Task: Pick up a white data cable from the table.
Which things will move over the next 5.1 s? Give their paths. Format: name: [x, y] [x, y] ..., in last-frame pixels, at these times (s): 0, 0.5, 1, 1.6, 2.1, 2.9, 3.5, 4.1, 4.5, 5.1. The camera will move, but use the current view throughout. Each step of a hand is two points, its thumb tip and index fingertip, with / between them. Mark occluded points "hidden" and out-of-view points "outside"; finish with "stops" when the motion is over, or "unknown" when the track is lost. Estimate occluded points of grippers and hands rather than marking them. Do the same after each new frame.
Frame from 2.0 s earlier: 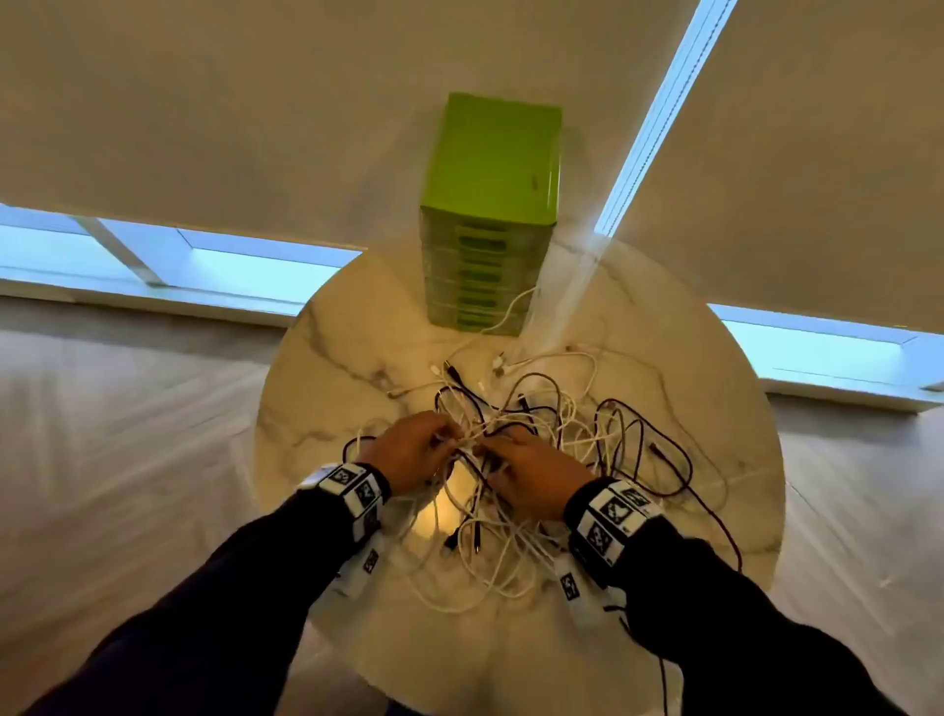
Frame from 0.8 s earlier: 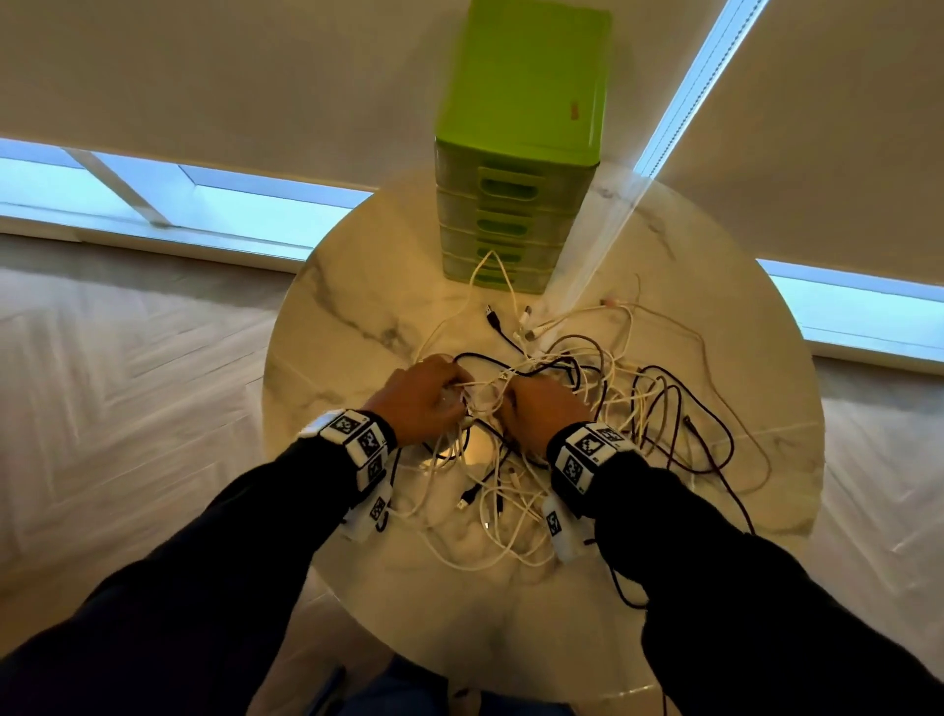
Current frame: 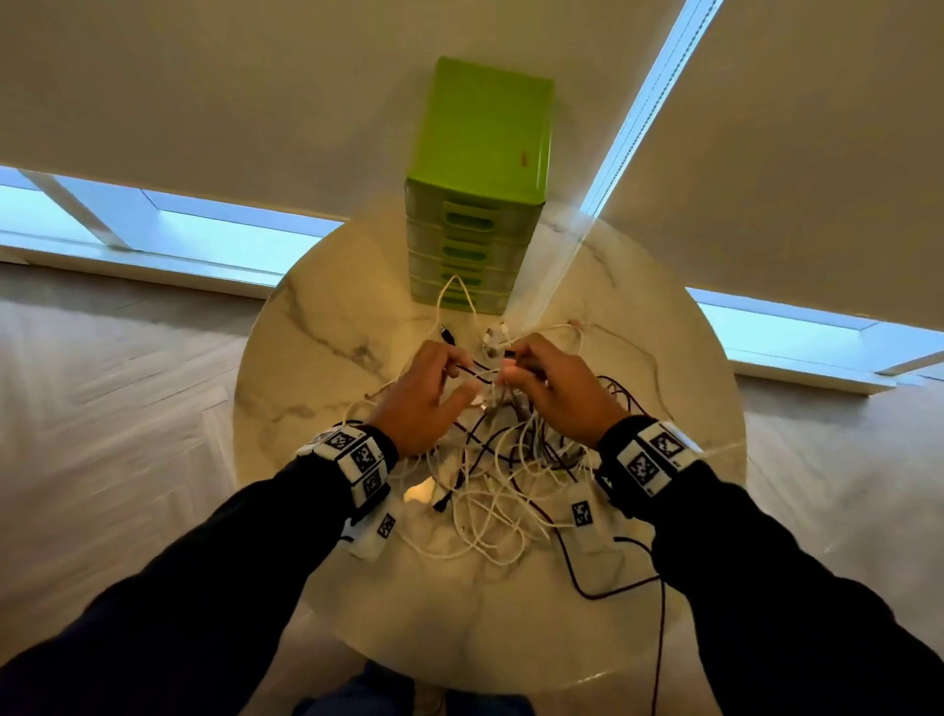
white cable with pink plug: [494, 366] [489, 378] [448, 394] [510, 361] [460, 350] [416, 353] [456, 377] [575, 328] [720, 414] [777, 505]
tangled data cables: [499, 450] [501, 468] [534, 469] stops
left hand: [473, 380]/[470, 365] [493, 378]/[504, 368] [430, 325]/[449, 353] [481, 327]/[506, 332] [448, 306]/[477, 290] [430, 325]/[411, 270] [448, 317]/[489, 350] [522, 257]/[524, 263] [703, 386]/[692, 393] [732, 461]/[722, 481]
right hand: [504, 369]/[506, 359] [469, 365]/[470, 356] [483, 411]/[485, 432] [502, 359]/[497, 382] [534, 388]/[541, 410] [505, 399]/[510, 426] [482, 340]/[468, 354] [616, 365]/[606, 387] [671, 410]/[662, 394] [686, 494]/[681, 481]

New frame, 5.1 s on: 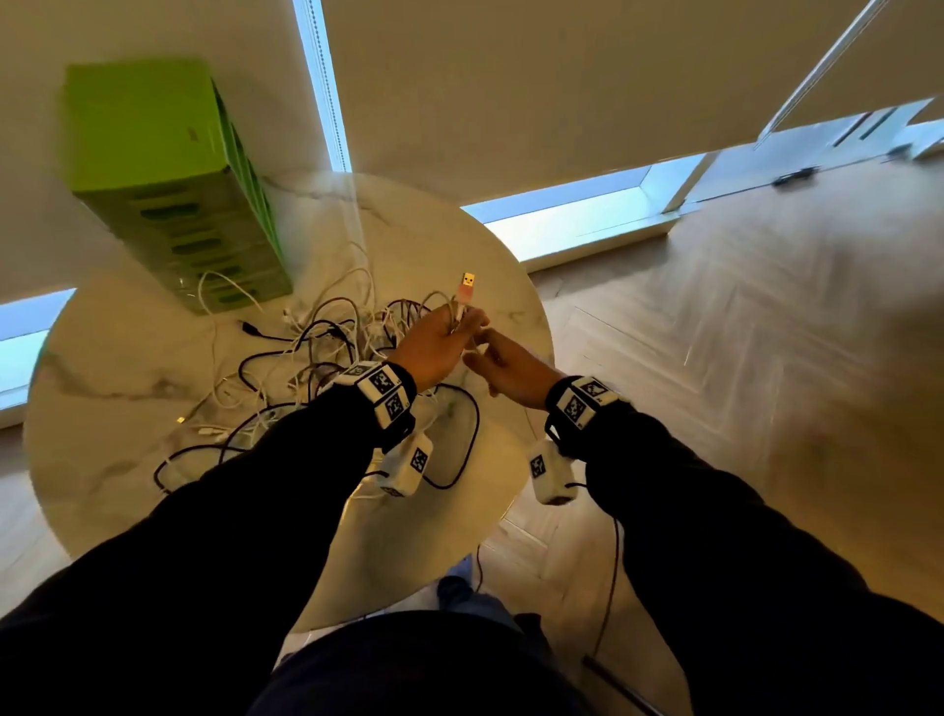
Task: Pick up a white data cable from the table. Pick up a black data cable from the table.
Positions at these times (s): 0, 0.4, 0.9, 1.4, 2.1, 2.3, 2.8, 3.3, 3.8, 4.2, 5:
white cable with pink plug: [465, 313] [448, 355] [437, 356] [345, 316] [297, 302] [316, 328] [293, 339] [205, 352] [198, 360] [210, 343] [228, 378]
black data cable: [302, 337] [302, 337] [302, 337] [302, 337] [302, 337] [302, 337] [302, 337] [256, 329] [261, 338] [217, 297] [233, 355]
left hand: [477, 309]/[484, 329] [422, 308]/[436, 337] [337, 275]/[368, 313] [304, 267]/[368, 305] [292, 285]/[316, 294] [295, 285]/[323, 291] [263, 312]/[293, 317] [211, 342]/[229, 344] [230, 339]/[225, 364] [253, 343]/[228, 354] [136, 303]/[195, 337]
right hand: [466, 353]/[467, 347] [492, 388]/[485, 374] [502, 365]/[512, 379] [426, 332]/[442, 341] [341, 316]/[351, 341] [346, 347]/[347, 352] [311, 363]/[323, 377] [286, 341]/[288, 330] [297, 344]/[292, 337] [264, 315]/[271, 319] [296, 356]/[313, 372]

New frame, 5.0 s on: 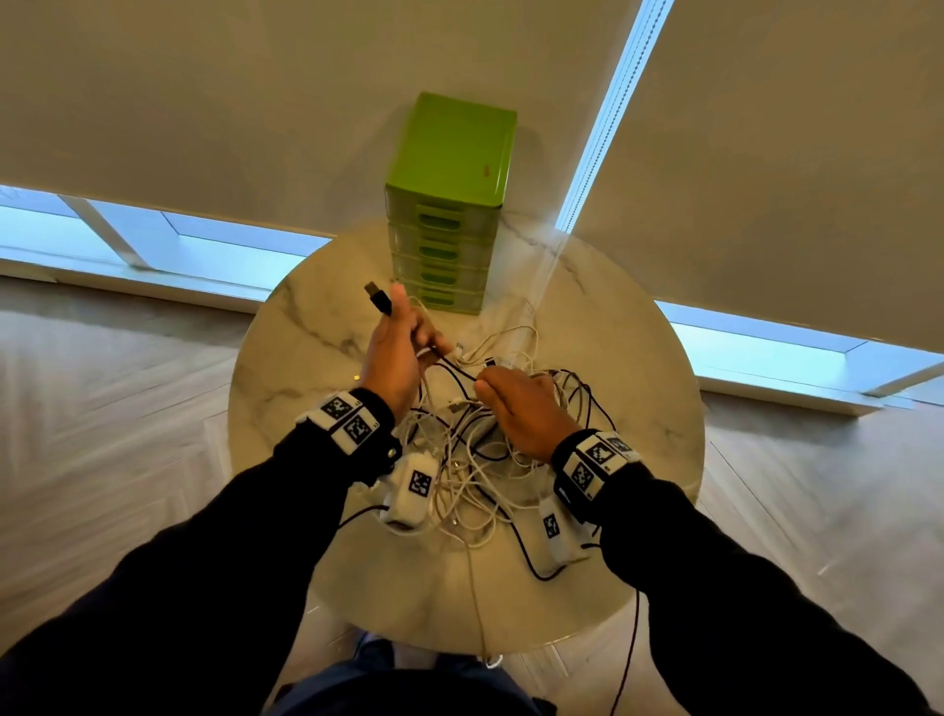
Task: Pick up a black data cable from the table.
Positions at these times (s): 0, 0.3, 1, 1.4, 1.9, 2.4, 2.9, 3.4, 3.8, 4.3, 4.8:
white cable with pink plug: [425, 376] [384, 357] [421, 344] [471, 371] [409, 335] [445, 401] [405, 355] [464, 387] [543, 382] [632, 377] [484, 585]
black data cable: [450, 366] [457, 346] [461, 344] [469, 326] [469, 315] [476, 317] [452, 309] [515, 296] [590, 332] [618, 473] [629, 448]
left hand: [396, 288]/[420, 333] [358, 242]/[374, 290] [362, 229]/[396, 251] [475, 316]/[501, 348] [370, 225]/[393, 238] [493, 308]/[496, 330] [395, 221]/[420, 250] [508, 265]/[512, 299] [591, 287]/[587, 310] [624, 404]/[636, 408] [607, 371]/[601, 382]
right hand: [478, 382]/[482, 402] [524, 363]/[532, 384] [527, 399]/[529, 411] [489, 322]/[490, 344] [543, 371]/[555, 389] [493, 337]/[497, 356] [536, 400]/[542, 422] [493, 354]/[488, 322] [620, 351]/[611, 359] [665, 561]/[662, 524] [626, 464]/[617, 487]

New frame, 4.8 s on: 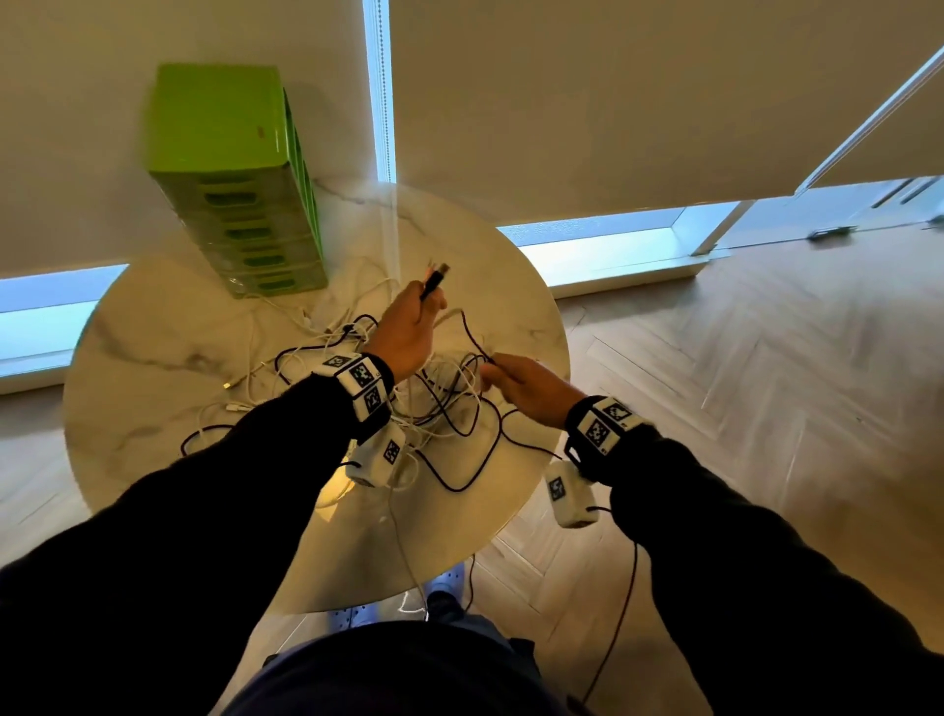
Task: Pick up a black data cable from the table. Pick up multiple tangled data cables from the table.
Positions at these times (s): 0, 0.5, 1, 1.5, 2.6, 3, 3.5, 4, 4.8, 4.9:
white cable with pink plug: [395, 517] [397, 519] [425, 518] [437, 516] [343, 228] [270, 264] [304, 310] [323, 290] [283, 291] [283, 288]
black data cable: [475, 347] [449, 309] [502, 394] [534, 368] [408, 392] [350, 419] [346, 434] [386, 428] [384, 435] [383, 437]
white data cable: hidden hidden hidden hidden hidden hidden [375, 374] [378, 268] [322, 326] [324, 327]
left hand: [437, 288]/[440, 301] [419, 276]/[426, 300] [498, 308]/[504, 332] [498, 293]/[503, 320] [385, 256]/[371, 266] [286, 284]/[282, 291] [317, 326]/[326, 333] [344, 306]/[356, 304] [302, 288]/[326, 298] [308, 287]/[327, 306]
right hand: [483, 364]/[485, 387] [441, 337]/[448, 330] [530, 402]/[523, 376] [569, 429]/[577, 444] [431, 439]/[441, 440] [402, 382]/[421, 398] [375, 383]/[395, 385] [380, 235]/[386, 245] [334, 337]/[342, 360] [335, 336]/[336, 356]

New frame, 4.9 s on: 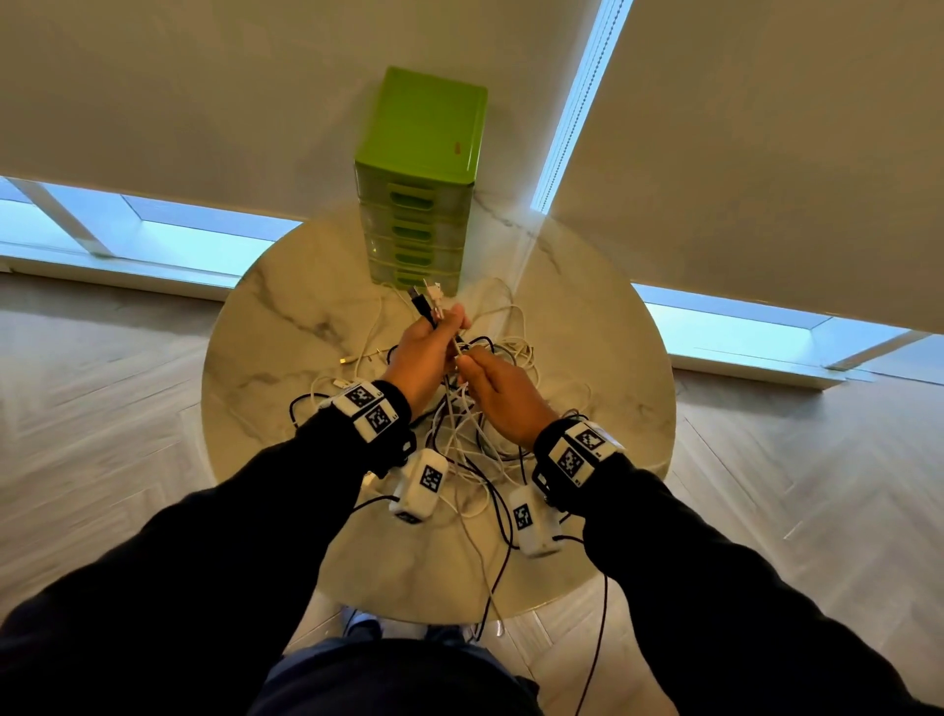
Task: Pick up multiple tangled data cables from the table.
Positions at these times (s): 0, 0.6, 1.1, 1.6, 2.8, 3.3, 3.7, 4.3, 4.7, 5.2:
white cable with pink plug: [432, 300] [345, 211] [400, 279] [408, 238] [462, 294] [582, 319] [649, 371] [577, 329] [556, 306] [562, 309]
black data cable: [475, 472] [424, 464] [448, 498] [396, 488] [388, 508] [450, 521] [568, 535] [548, 504] [542, 489] [543, 482]
white data cable: [456, 347] [433, 357] [436, 324] [470, 314] [484, 321] [617, 377] [613, 465] [598, 452] [592, 374] [537, 422]
left hand: [454, 305]/[465, 329] [352, 214]/[371, 254] [417, 273]/[449, 287] [425, 239]/[439, 286] [479, 291]/[491, 322] [585, 331]/[594, 359] [648, 380]/[651, 411] [571, 339]/[588, 369] [554, 312]/[571, 344] [572, 357]/[544, 355]
right hand: [463, 359]/[456, 377] [493, 396]/[500, 422] [446, 358]/[445, 384] [506, 334]/[513, 363] [488, 326]/[492, 365] [633, 431]/[632, 432] [607, 509]/[615, 450] [618, 495]/[616, 462] [602, 392]/[603, 415] [499, 455]/[519, 398]

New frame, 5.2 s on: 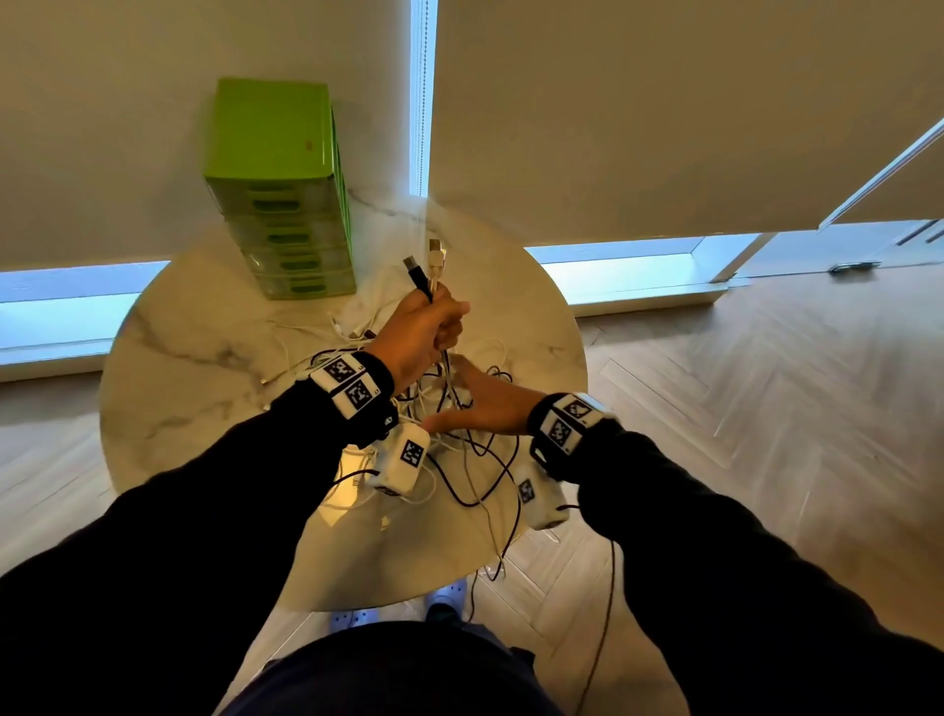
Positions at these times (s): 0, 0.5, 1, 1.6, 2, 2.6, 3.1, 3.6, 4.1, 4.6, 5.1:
white cable with pink plug: [438, 269] [418, 337] [399, 339] [416, 321] [381, 328] [322, 275] [349, 279] [349, 282] [371, 244] [352, 282] [297, 275]
black data cable: [465, 428] [454, 349] [409, 355] [423, 332] [404, 340] [414, 392] [413, 396] [413, 398] [438, 375] [415, 395] [394, 397]
tangled data cables: [413, 409] [413, 409] [413, 409] [413, 409] [413, 409] [413, 409] [413, 409] [413, 409] [432, 382] [404, 401] [391, 404]
white data cable: [445, 376] [442, 351] [404, 351] [420, 329] [397, 335] [376, 357] [384, 354] [384, 357] [421, 343] [387, 363] [359, 361]
left hand: [462, 311]/[433, 313] [381, 289]/[373, 299] [397, 276]/[382, 268] [385, 259]/[427, 288] [318, 253]/[339, 274] [357, 283]/[342, 292] [382, 284]/[371, 299] [382, 288]/[371, 305] [427, 266]/[410, 255] [377, 281]/[396, 302] [329, 269]/[344, 300]
right hand: [419, 416]/[430, 364] [459, 380]/[481, 381] [408, 365]/[421, 389] [427, 344]/[413, 343] [422, 348]/[430, 370] [405, 329]/[416, 348] [428, 328]/[426, 323] [433, 328]/[423, 328] [422, 234]/[420, 217] [394, 339]/[395, 321] [365, 314]/[370, 328]

